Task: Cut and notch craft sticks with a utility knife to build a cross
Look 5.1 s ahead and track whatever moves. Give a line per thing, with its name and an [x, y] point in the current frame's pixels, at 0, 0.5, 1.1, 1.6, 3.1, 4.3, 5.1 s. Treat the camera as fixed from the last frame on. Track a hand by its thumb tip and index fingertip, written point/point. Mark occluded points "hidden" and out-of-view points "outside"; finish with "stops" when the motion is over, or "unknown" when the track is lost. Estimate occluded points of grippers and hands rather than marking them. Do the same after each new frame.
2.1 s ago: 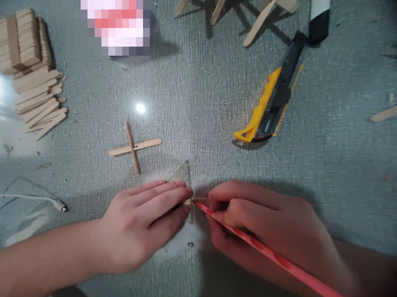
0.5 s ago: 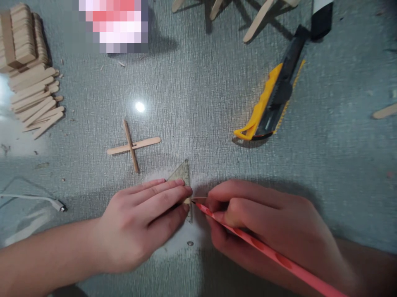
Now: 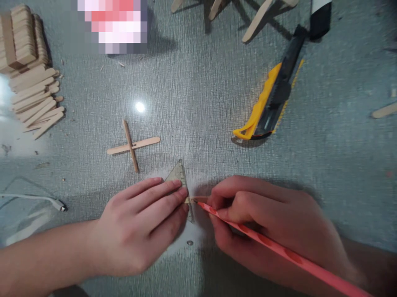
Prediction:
pink pencil: [276, 247] [293, 244] [276, 245] [272, 245] [267, 246] [277, 247] [267, 244]
left hand: [179, 219]/[189, 211] [186, 237]/[188, 219] [183, 234]/[189, 216] [180, 232]/[189, 216] [182, 234]/[190, 220] [183, 235]/[190, 219] [188, 233]/[190, 222]
right hand: [216, 203]/[236, 231] [221, 203]/[235, 224] [219, 206]/[234, 227] [218, 207]/[234, 229] [216, 208]/[228, 234] [218, 207]/[235, 233] [214, 206]/[223, 229]

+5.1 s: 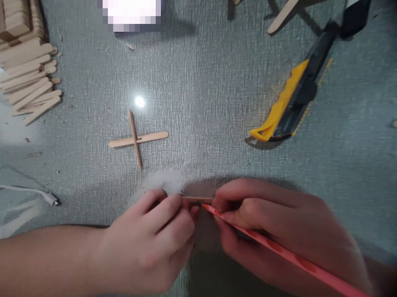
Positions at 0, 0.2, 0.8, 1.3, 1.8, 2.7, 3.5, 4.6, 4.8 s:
pink pencil: [285, 254] [290, 255] [300, 255] [307, 248] [303, 252] [301, 249] [299, 248] [299, 249] [305, 245]
left hand: [191, 235]/[193, 223] [192, 237]/[194, 222] [190, 234]/[195, 221] [187, 234]/[192, 223] [184, 236]/[187, 222] [181, 235]/[183, 228] stops
right hand: [223, 209]/[234, 234] [227, 207]/[241, 238] [229, 206]/[248, 236] [234, 207]/[247, 225] [229, 208]/[247, 231] [228, 208]/[249, 230] [225, 206]/[241, 232] [224, 207]/[238, 231] [228, 204]/[246, 227]

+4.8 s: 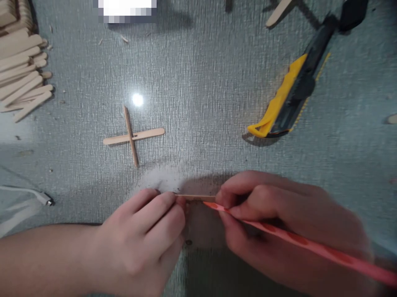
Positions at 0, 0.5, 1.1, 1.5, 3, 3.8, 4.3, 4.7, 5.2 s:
pink pencil: [301, 242] [305, 245] [292, 251] [286, 250] outside [340, 139] [353, 134] stops
wooden craft stick: [194, 198] [194, 198] [194, 198] [193, 198] [197, 204] [196, 211] [187, 202] [186, 188] [177, 173]
yellow and black utility knife: [295, 86] [295, 86] [295, 86] [295, 86] [295, 86] [295, 86] [284, 127] [292, 150] hidden
left hand: [179, 233]/[182, 225] [183, 234]/[188, 218] [182, 233]/[189, 221] [185, 232]/[191, 218] [186, 235]/[193, 224] [176, 217]/[187, 204] [165, 192]/[176, 191] [170, 184]/[170, 174] [159, 176]/[163, 169]
right hand: [224, 201]/[242, 225] [225, 206]/[244, 227] [221, 207]/[240, 231] [218, 207]/[231, 231] [272, 210]/[264, 235] [381, 87]/[336, 101] [262, 146]/[261, 134] unknown

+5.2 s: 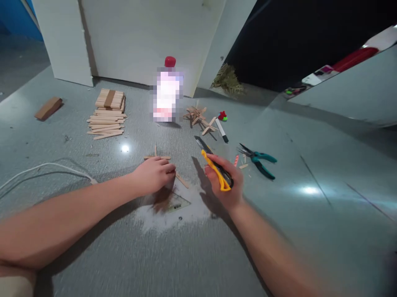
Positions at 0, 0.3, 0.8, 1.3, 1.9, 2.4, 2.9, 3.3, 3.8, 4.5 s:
yellow and black utility knife: [215, 166] [222, 173] [225, 176] [207, 183] [208, 183] [207, 182] [207, 182] [205, 181] [200, 182] [202, 186]
left hand: [170, 178]/[172, 176] [172, 177]/[178, 174] [175, 175]/[180, 174] [176, 174]/[180, 175] [178, 174]/[182, 175] [178, 174]/[180, 177] [178, 175]/[181, 177] [177, 176]/[182, 176] [178, 182]/[178, 182] [178, 185]/[179, 182]
right hand: [204, 170]/[207, 160] [209, 171]/[213, 165] [205, 174]/[206, 170] [197, 185]/[194, 179] [196, 184]/[191, 180] [195, 183]/[191, 181] [195, 183]/[191, 180] [194, 182]/[191, 179] [192, 182]/[186, 179] [195, 189]/[188, 180]

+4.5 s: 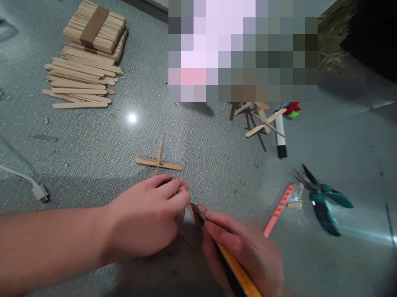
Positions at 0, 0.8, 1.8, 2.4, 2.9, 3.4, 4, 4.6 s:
yellow and black utility knife: [230, 259] [230, 261] [239, 262] [232, 260] [230, 261] [230, 261] [238, 260] [239, 260]
left hand: [180, 217]/[182, 207] [181, 210]/[181, 204] [181, 214]/[182, 205] [181, 220]/[187, 204] [178, 226]/[181, 207] stops
right hand: [206, 232]/[200, 225] [207, 229]/[201, 226] [214, 237]/[212, 231] [207, 234]/[201, 220] [205, 233]/[193, 219] [206, 238]/[197, 222] [217, 235]/[212, 229] [209, 228]/[202, 221]

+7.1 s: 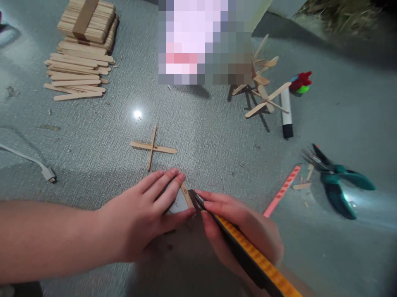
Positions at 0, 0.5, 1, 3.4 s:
yellow and black utility knife: [243, 247] [230, 240] hidden [225, 232]
left hand: [160, 250]/[194, 208] [157, 252]/[188, 207] [170, 226]/[182, 189] [169, 250]/[183, 185]

